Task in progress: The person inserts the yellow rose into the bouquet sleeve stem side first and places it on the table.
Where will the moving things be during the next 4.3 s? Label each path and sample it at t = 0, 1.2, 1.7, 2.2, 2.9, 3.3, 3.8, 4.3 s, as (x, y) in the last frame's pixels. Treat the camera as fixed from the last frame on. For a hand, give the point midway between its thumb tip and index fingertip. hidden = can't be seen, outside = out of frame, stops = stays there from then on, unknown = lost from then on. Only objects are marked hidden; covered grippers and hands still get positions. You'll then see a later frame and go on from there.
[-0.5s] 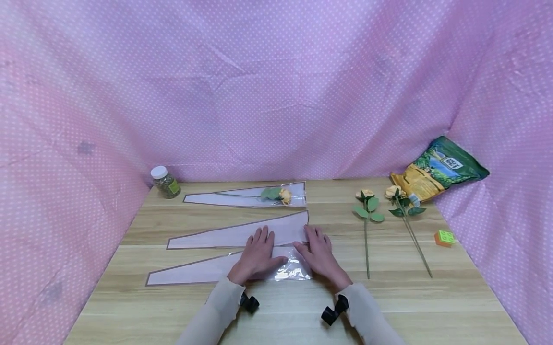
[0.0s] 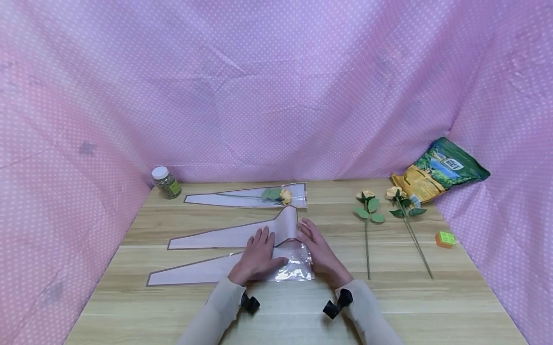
left hand: (278, 248) (281, 238) (280, 230) (284, 230) (286, 236) stops
right hand: (300, 226) (313, 215) (308, 215) (298, 216) (298, 220) (289, 218) stops

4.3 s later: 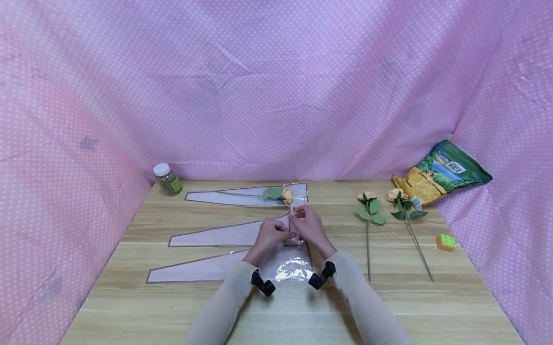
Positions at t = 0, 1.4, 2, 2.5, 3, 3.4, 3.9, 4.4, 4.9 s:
right hand: (290, 215) (305, 219) (308, 225) (309, 225) (325, 218) (355, 218) (376, 220) (371, 236) (367, 235)

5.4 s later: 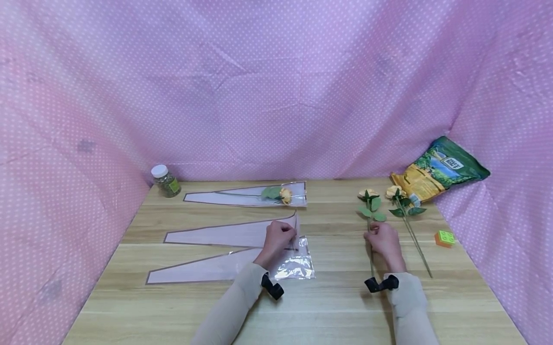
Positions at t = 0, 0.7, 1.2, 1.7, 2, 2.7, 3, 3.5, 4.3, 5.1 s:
yellow rose: (369, 218) (378, 214) (383, 209) (389, 204) (394, 209) (391, 206) (381, 203) (362, 199) (353, 202) (351, 212)
right hand: (368, 233) (375, 227) (378, 218) (379, 215) (378, 216) (373, 211) (363, 207) (344, 203) (333, 208) (329, 218)

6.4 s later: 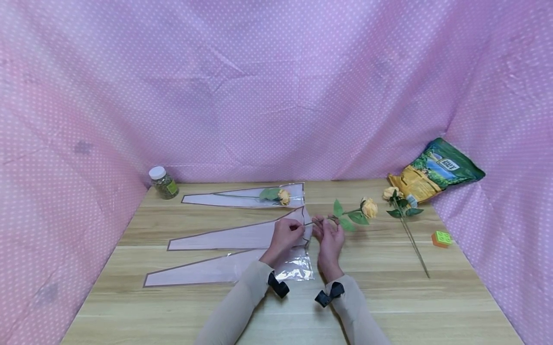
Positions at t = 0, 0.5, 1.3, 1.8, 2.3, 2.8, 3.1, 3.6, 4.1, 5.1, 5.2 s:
yellow rose: (342, 215) (341, 214) (339, 216) (332, 219) (328, 217) (326, 213) (328, 213) (330, 218) (323, 220) (316, 221) (315, 221)
right hand: (325, 218) (328, 218) (327, 219) (320, 219) (315, 220) (324, 217) (331, 214) (338, 212) (329, 214) (319, 217) (318, 217)

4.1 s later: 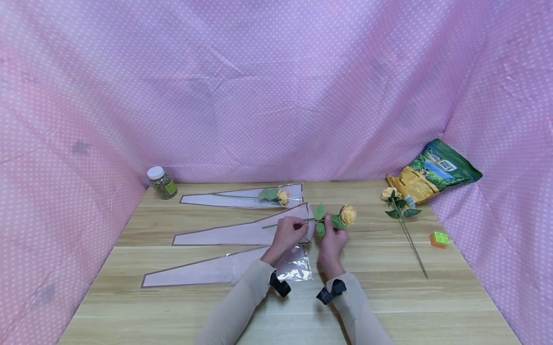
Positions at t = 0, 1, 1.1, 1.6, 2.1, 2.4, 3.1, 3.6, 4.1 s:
yellow rose: (322, 220) (315, 221) (314, 222) (312, 220) stops
left hand: (307, 228) (307, 228) (308, 228) (308, 228) (310, 231) (310, 232) (308, 231) (310, 229) (295, 216)
right hand: (328, 214) (318, 217) (317, 217) (313, 217) stops

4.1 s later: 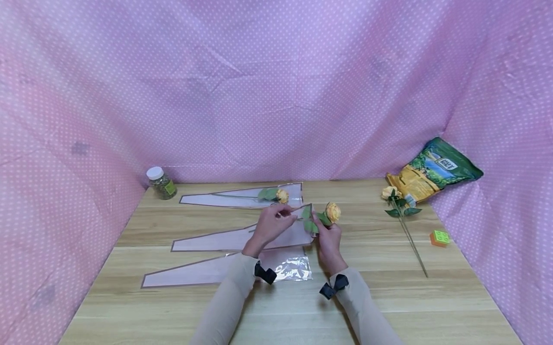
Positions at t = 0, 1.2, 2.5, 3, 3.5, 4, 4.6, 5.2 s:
yellow rose: (308, 218) (303, 217) (305, 214) (302, 217) (297, 219) (294, 222) (290, 225) (287, 228)
left hand: (294, 216) (296, 228) stops
right hand: (313, 215) (312, 214) (332, 203) (329, 206) (322, 211) (322, 216) (320, 219) (313, 223)

